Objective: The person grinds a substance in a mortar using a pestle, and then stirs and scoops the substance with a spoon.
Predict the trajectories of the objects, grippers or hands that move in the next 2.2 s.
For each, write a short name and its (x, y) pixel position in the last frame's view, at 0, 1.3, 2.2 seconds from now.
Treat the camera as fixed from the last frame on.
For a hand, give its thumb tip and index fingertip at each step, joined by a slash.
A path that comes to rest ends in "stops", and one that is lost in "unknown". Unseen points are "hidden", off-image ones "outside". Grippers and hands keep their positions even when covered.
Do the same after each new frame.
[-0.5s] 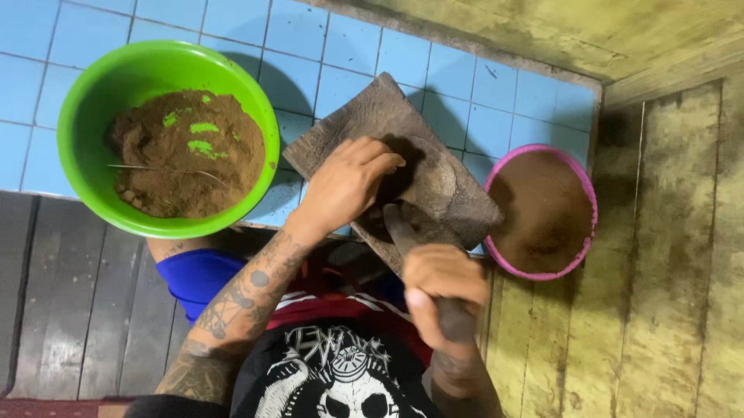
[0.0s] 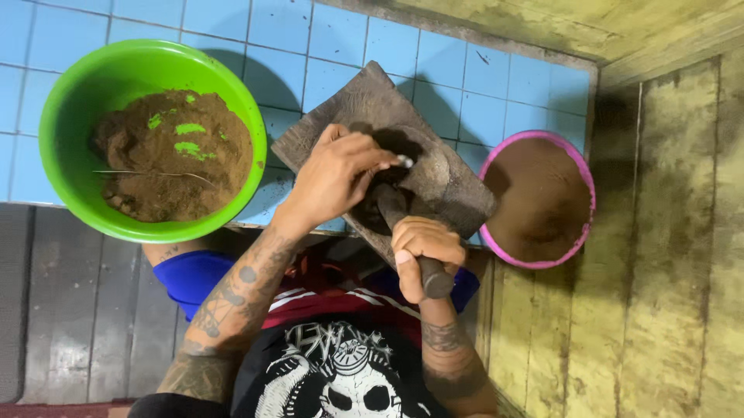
dark wooden pestle: (412, 238) (432, 289) (428, 228)
small white spoon: (402, 161) (395, 179) (400, 170)
left hand: (383, 161)/(396, 161) (373, 176)/(395, 172) (382, 169)/(388, 167)
right hand: (395, 245)/(407, 267) (433, 326)/(441, 333) (436, 239)/(434, 255)

